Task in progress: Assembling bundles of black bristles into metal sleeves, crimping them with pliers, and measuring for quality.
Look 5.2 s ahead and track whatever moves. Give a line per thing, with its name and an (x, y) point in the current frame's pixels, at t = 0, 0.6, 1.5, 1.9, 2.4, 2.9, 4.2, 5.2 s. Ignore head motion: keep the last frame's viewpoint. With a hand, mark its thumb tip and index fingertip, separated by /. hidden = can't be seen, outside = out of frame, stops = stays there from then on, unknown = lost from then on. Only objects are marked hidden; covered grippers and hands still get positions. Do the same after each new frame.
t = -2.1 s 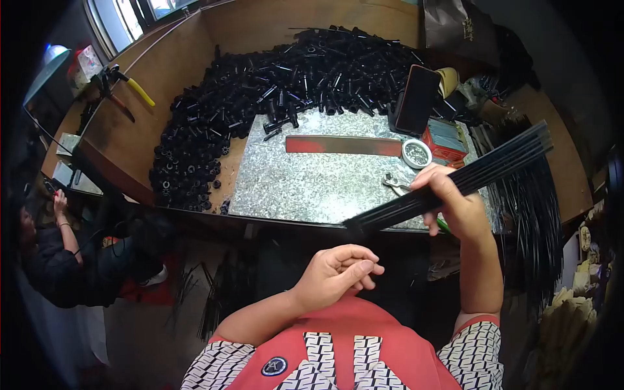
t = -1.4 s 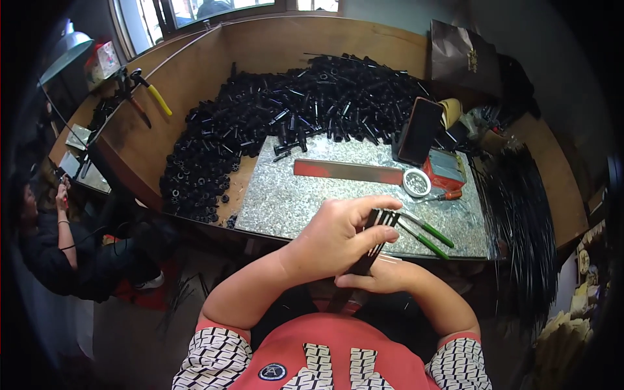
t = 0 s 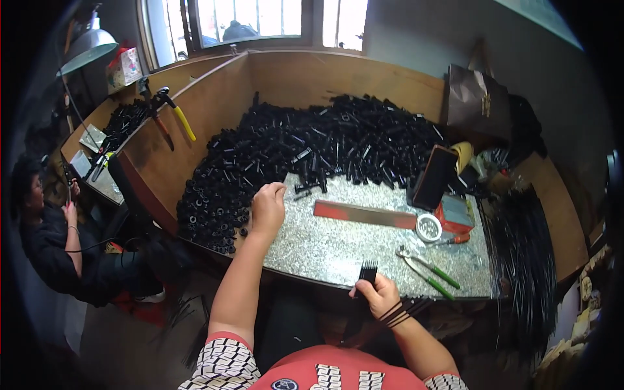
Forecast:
bundle of thin black rods: (361, 302) (358, 307) (357, 306) (357, 306) (356, 305) (357, 304) (357, 310) (352, 313)
small black stemmed cap: hidden (348, 231) (349, 256) (350, 257) (352, 257) (353, 257) (357, 268) (345, 263)
left hand: (286, 190)/(282, 184) (349, 235)/(352, 222) (345, 254)/(353, 239) (345, 254)/(355, 239) (347, 255)/(358, 241) (350, 255)/(361, 241) (353, 280)/(362, 268) (335, 268)/(351, 265)
right hand: (359, 281)/(356, 288) (356, 283)/(355, 289) (357, 282)/(353, 289) (356, 282)/(352, 288) (355, 284)/(352, 290) (355, 283)/(351, 289) (353, 294)/(352, 295) (347, 288)/(348, 296)

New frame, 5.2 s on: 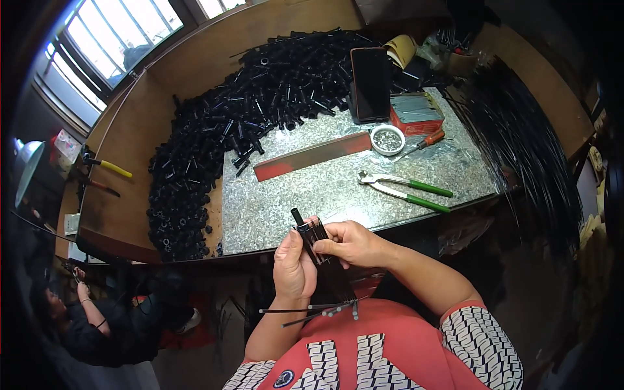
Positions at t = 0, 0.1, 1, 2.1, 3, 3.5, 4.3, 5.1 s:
bundle of thin black rods: (331, 271) (332, 271) (331, 270) (329, 269) (330, 271) (332, 269) (333, 260) (328, 259)
small black stemmed cap: (300, 221) (301, 221) (300, 220) (294, 218) (295, 220) (300, 219) (317, 210) (320, 211)
left hand: (290, 231)/(309, 219) (291, 231)/(310, 219) (290, 229)/(307, 219) (284, 228)/(301, 219) (285, 228)/(303, 218) (291, 230)/(310, 218) (309, 219)/(329, 209) (309, 223)/(331, 209)
right hand: (315, 246)/(322, 253) (315, 246)/(321, 253) (314, 246)/(318, 254) (311, 243)/(313, 243) (311, 242)/(318, 252) (314, 239)/(320, 249) (333, 237)/(348, 245) (275, 146)/(271, 146)

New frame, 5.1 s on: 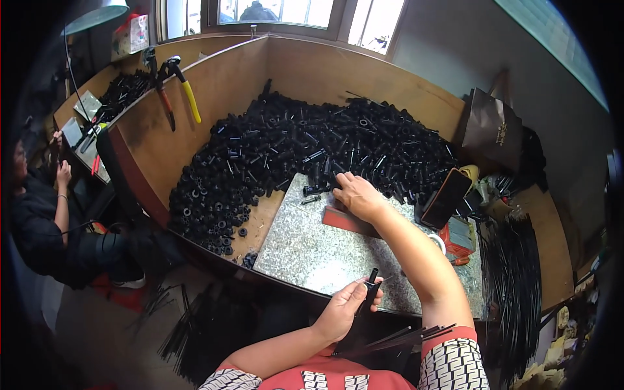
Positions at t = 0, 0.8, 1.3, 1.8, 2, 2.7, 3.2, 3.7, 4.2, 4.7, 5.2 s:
bundle of thin black rods: (359, 320) (358, 320) (359, 320) (368, 325) (368, 325) (368, 326) (371, 325) (360, 329) (356, 325) (348, 323) (338, 322)
black flanged sleeve: hidden (343, 186) (395, 253) (386, 271) (389, 267) (385, 267) (390, 266) (379, 271) (368, 267) (352, 264) (341, 268)
left hand: (362, 285)/(379, 281) (361, 285)/(376, 278) (363, 283)/(377, 276) (372, 288)/(385, 282) (372, 291)/(387, 288) (370, 288)/(386, 294) (375, 284)/(388, 291) (365, 290)/(381, 288) (355, 287)/(373, 288) (342, 282)/(359, 277) (332, 286)/(352, 281)
right hand: (345, 197)/(339, 194) (349, 192)/(353, 189) (409, 244)/(401, 240) (391, 272)/(390, 256) (384, 275)/(389, 251) (379, 277)/(383, 254) (385, 283)/(390, 254) (376, 298)/(378, 284) (368, 296)/(378, 279) (353, 301)/(351, 307) (348, 303)/(344, 311)

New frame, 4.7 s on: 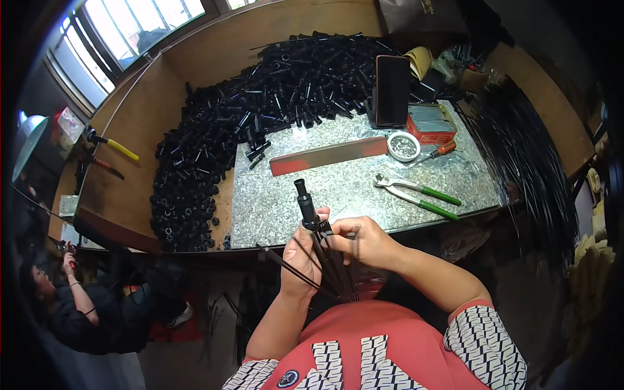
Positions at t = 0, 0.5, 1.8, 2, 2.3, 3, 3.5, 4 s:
bundle of thin black rods: (330, 265) (318, 268) (275, 266) (265, 267) (252, 267) (265, 268) (268, 259) (248, 266)
black flanged sleeve: (306, 204) (295, 213) (256, 230) (242, 225) (236, 227) (255, 236) (252, 228) (231, 250)
left hand: (300, 226)/(320, 213) (293, 234)/(316, 220) (260, 246)/(281, 222) (247, 248)/(259, 222) (220, 257)/(231, 239) (276, 255)/(267, 245) (276, 251)/(258, 233) (262, 256)/(242, 244)
right hand: (325, 241)/(329, 247) (317, 244)/(322, 254) (276, 253)/(293, 258) (264, 256)/(282, 260) (257, 256)/(273, 253) (285, 267)/(299, 264) (280, 264)/(294, 263) (271, 270)/(281, 270)

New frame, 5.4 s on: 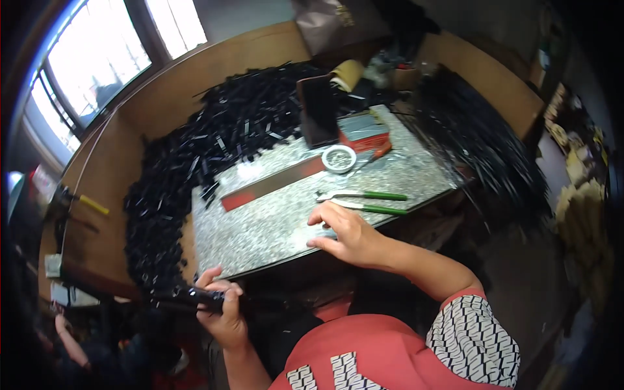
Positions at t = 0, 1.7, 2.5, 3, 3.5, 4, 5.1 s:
bundle of thin black rods: (224, 302) (248, 294) (258, 292) (259, 291) (255, 291) (253, 292) (265, 290)
black flanged sleeve: (205, 297) (245, 289) (257, 287) (260, 285) (259, 288) (254, 287) (268, 287)
green-handled pliers: (359, 201) (300, 275) (317, 304) (324, 297) (318, 297) (314, 291) (324, 288)
left hand: (235, 288)/(225, 286) (283, 302)/(266, 279) (292, 309)/(281, 284) (294, 308)/(282, 284) (284, 313)/(276, 271) (291, 305)/(266, 272) (284, 302)/(274, 278)
right hand: (314, 243)/(317, 224) (336, 269)/(337, 259) (343, 311)/(346, 318) (344, 296)/(351, 312) (346, 304)/(348, 310) (334, 302)/(340, 297) (351, 294)/(357, 276)

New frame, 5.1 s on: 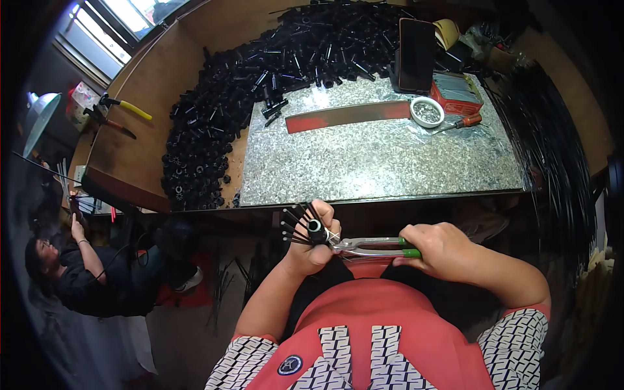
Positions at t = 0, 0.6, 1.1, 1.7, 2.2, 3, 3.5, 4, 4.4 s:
bundle of thin black rods: (312, 234) (285, 231) (289, 231) (291, 232) (311, 257) (307, 217) (331, 223) (317, 222) (300, 221)
black flanged sleeve: (317, 231) (288, 230) (291, 229) (297, 229) (319, 252) (312, 214) (340, 220) (324, 217) (307, 216)
green-handled pliers: (374, 247) (387, 205) (371, 218) (376, 231) (389, 274) (372, 242) (389, 232) (378, 238) (401, 194)
left hand: (332, 254)/(324, 221) (300, 254)/(305, 235) (329, 254)/(310, 235) (333, 259)/(314, 232) (339, 287)/(350, 242) (336, 256)/(340, 216) (363, 254)/(355, 220) (350, 250)/(347, 217) (340, 238)/(333, 207)
right hand: (399, 262)/(412, 244) (425, 210)/(436, 200) (417, 209)/(424, 208) (417, 232)/(429, 226) (426, 313)/(401, 297) (408, 255)/(407, 252) (420, 245)/(400, 214) (381, 253)/(391, 242) (405, 207)/(410, 202)

